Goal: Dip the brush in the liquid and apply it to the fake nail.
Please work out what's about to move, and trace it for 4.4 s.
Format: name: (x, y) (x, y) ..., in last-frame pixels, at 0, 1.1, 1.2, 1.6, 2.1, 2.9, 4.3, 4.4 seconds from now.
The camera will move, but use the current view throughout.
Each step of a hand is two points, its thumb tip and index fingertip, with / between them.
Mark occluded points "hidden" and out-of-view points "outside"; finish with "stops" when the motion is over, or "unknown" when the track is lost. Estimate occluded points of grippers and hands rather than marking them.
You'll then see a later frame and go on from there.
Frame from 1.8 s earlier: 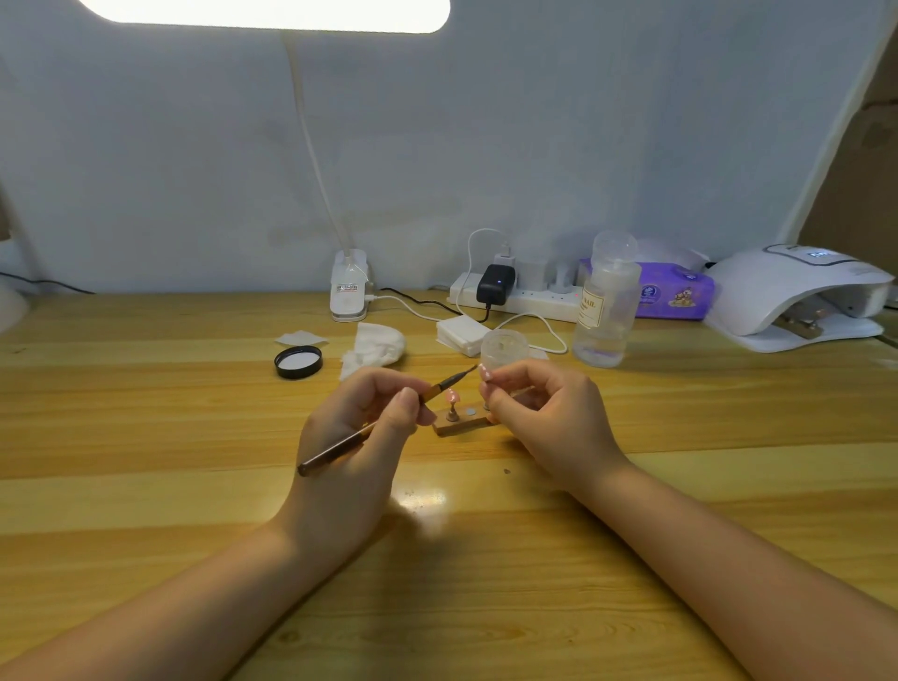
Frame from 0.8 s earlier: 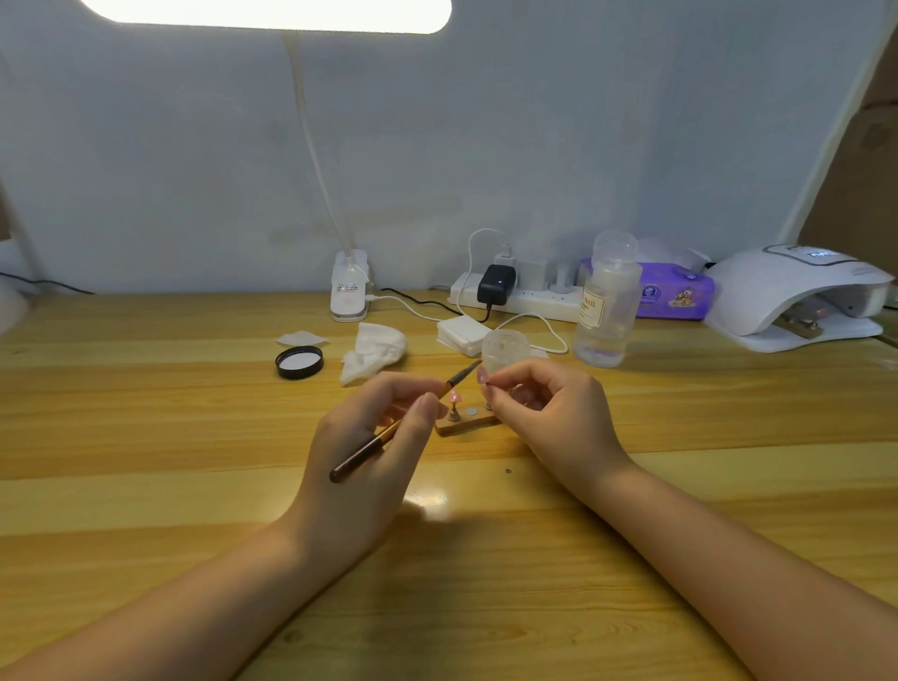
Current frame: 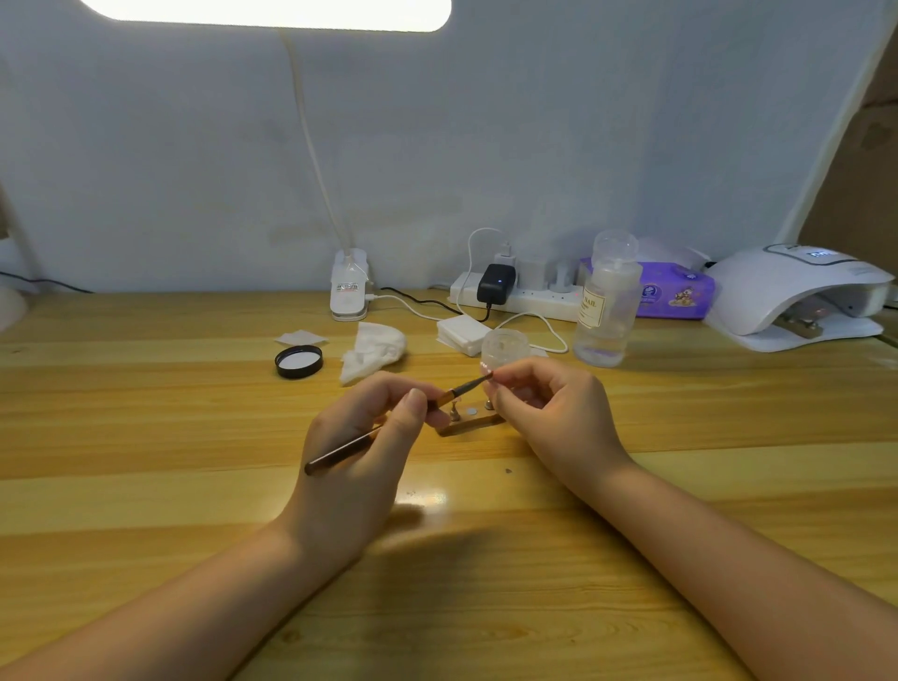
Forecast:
left hand: (421, 392)/(445, 394) (423, 394)/(442, 379) (427, 395)/(445, 378) (430, 407)/(453, 405) (438, 412)/(456, 400) (436, 410)/(458, 400) (436, 415)/(459, 410) (430, 408)/(453, 402)

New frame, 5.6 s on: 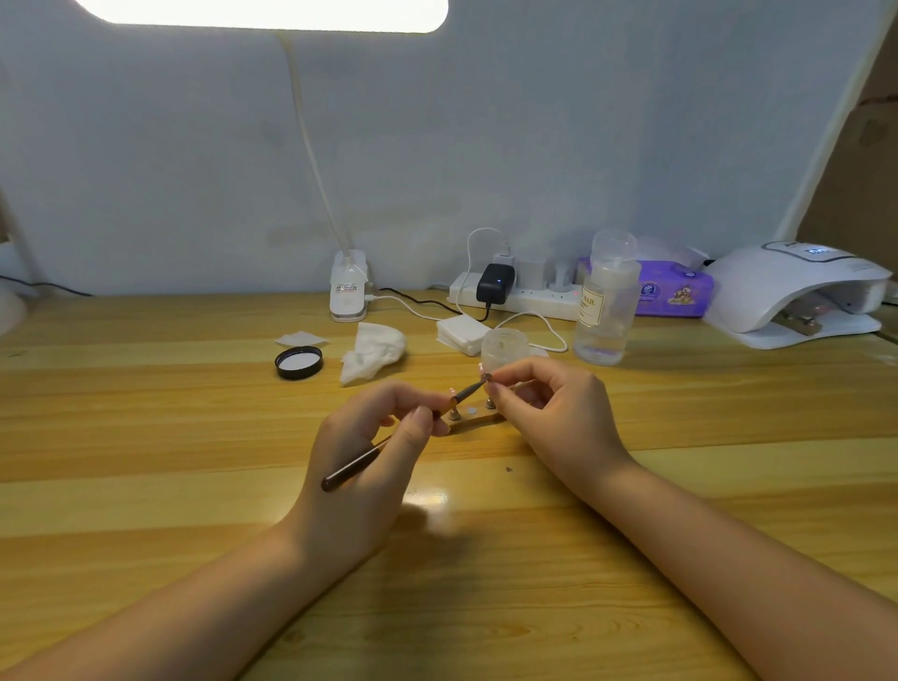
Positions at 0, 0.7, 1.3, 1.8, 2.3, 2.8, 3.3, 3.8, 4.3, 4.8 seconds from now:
left hand: (427, 409)/(453, 404) (434, 400)/(455, 385) (430, 415)/(453, 409) (425, 417)/(451, 413) (424, 416)/(450, 414) (420, 400)/(450, 400) (424, 393)/(449, 389) (416, 390)/(438, 390) (416, 395)/(444, 398) (425, 400)/(448, 394)

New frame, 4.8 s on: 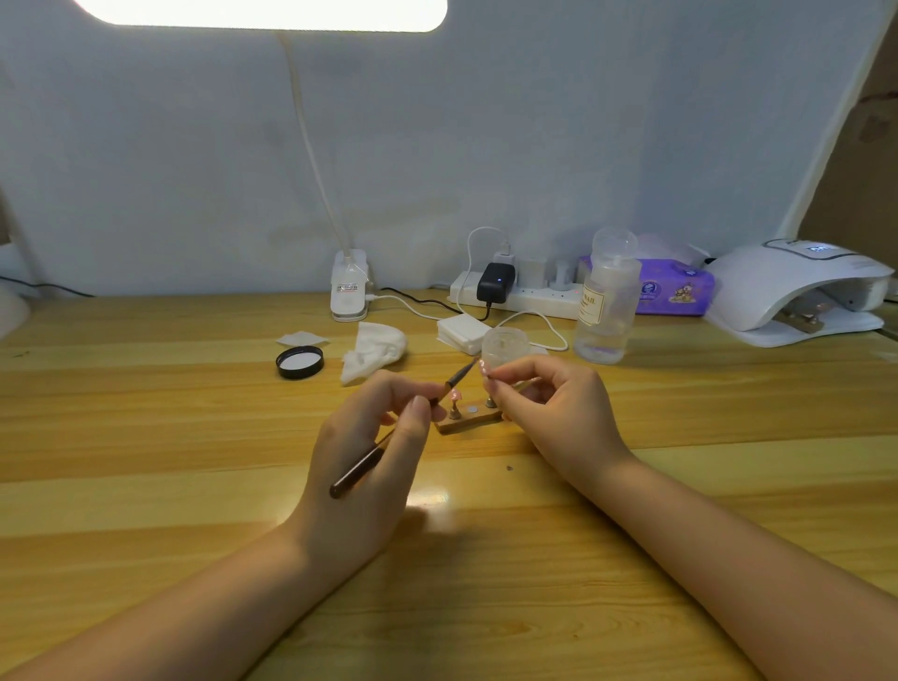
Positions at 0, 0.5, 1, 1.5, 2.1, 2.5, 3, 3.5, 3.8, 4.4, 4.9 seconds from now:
thin brown nail brush: (404, 427) (409, 430) (412, 439) (409, 436) (414, 420) (408, 415) (408, 420) (406, 394) (419, 385) (422, 388) (421, 393)
pink fake nail on metal peg: (485, 371) (484, 374) (483, 373) (485, 373) (485, 373) (486, 371) (489, 369) (483, 375) (478, 381) (475, 393) (477, 393)
left hand: (425, 399)/(449, 393) (444, 395)/(454, 400) (439, 414)/(454, 415) (432, 410)/(454, 408) (440, 405)/(460, 388) (433, 396)/(454, 386) (426, 389)/(448, 389) (438, 406)/(440, 371) (445, 417)/(446, 352) (445, 417)/(448, 355) (443, 426)/(450, 363)
right hand: (485, 380)/(484, 377) (485, 382)/(487, 379) (489, 383)/(490, 377) (488, 380)/(487, 377) (488, 382)/(485, 377) (490, 382)/(486, 373) (487, 383)/(484, 372) (479, 389)/(478, 379) (473, 390)/(476, 389) (468, 401)/(470, 393) (478, 402)/(475, 403)

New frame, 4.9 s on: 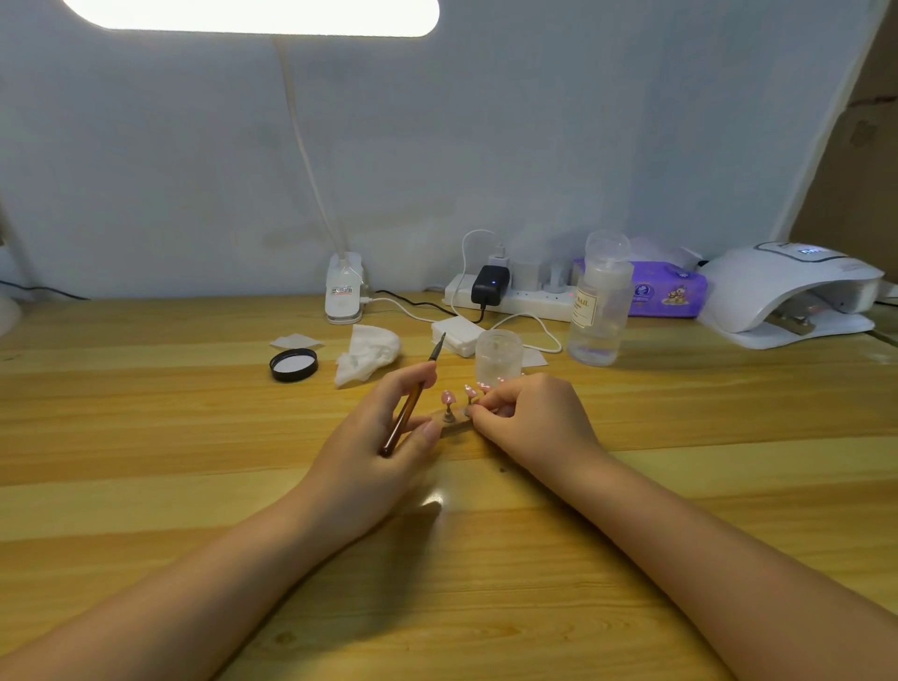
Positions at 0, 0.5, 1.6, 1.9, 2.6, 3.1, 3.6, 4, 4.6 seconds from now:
thin brown nail brush: (414, 395) (418, 400) (405, 415) (405, 422) (403, 420) (400, 411) (411, 424) stops
left hand: (435, 428)/(442, 365) (441, 435)/(449, 370) (440, 407)/(447, 400) (424, 408)/(443, 383) (421, 403)/(443, 387) (422, 399)/(437, 371) (432, 412)/(450, 381) (420, 408)/(445, 392) (431, 408)/(451, 388)
right hand: (471, 404)/(469, 405) (482, 397)/(483, 398) (481, 396)/(483, 397) (484, 391)/(478, 386) (484, 388)/(476, 374) (488, 381)/(484, 371) stops

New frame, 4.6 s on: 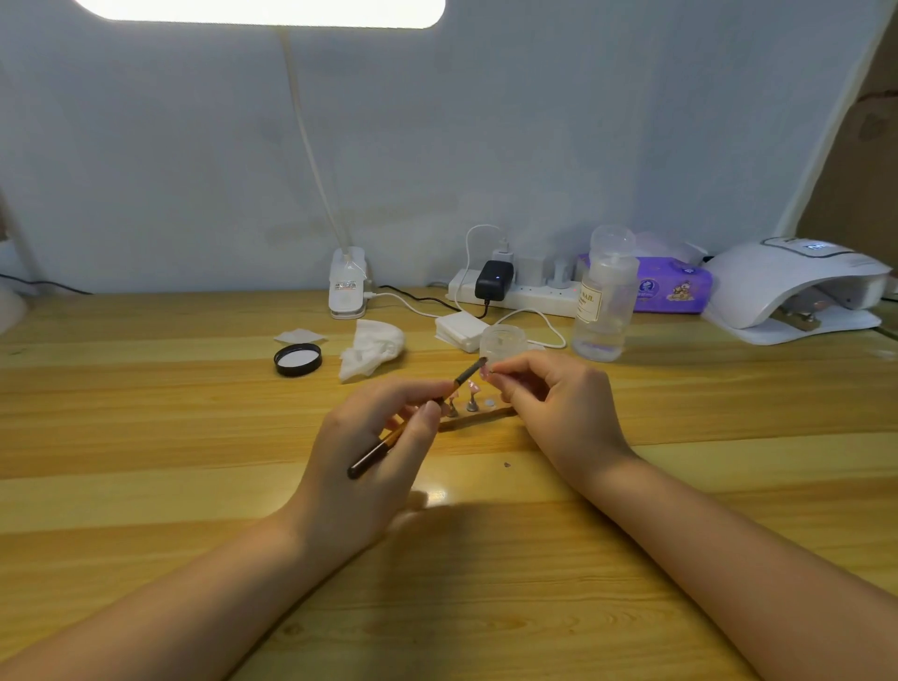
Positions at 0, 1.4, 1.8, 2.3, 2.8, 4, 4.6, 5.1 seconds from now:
thin brown nail brush: (417, 417) (399, 411) (395, 401) (400, 408) (403, 407) (399, 405) (409, 404) (406, 410)
left hand: (437, 402)/(457, 383) (416, 393)/(442, 387) (405, 380)/(431, 369) (407, 394)/(440, 382) (411, 391)/(444, 380) (423, 389)/(442, 374) (428, 396)/(448, 375) (430, 399)/(450, 383)

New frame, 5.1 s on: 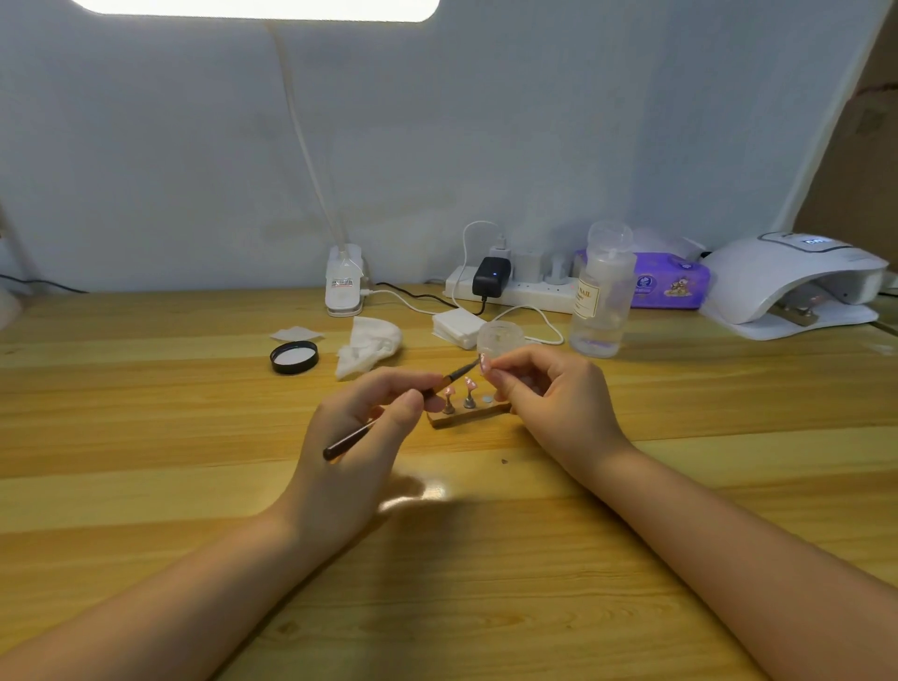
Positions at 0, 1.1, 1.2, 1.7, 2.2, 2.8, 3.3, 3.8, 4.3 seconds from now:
left hand: (426, 396)/(446, 379) (429, 395)/(456, 385) (431, 393)/(459, 371) (424, 403)/(449, 389) (420, 396)/(446, 390) (419, 386)/(444, 371) (413, 382)/(439, 378) (406, 380)/(436, 383) (402, 378)/(434, 376)

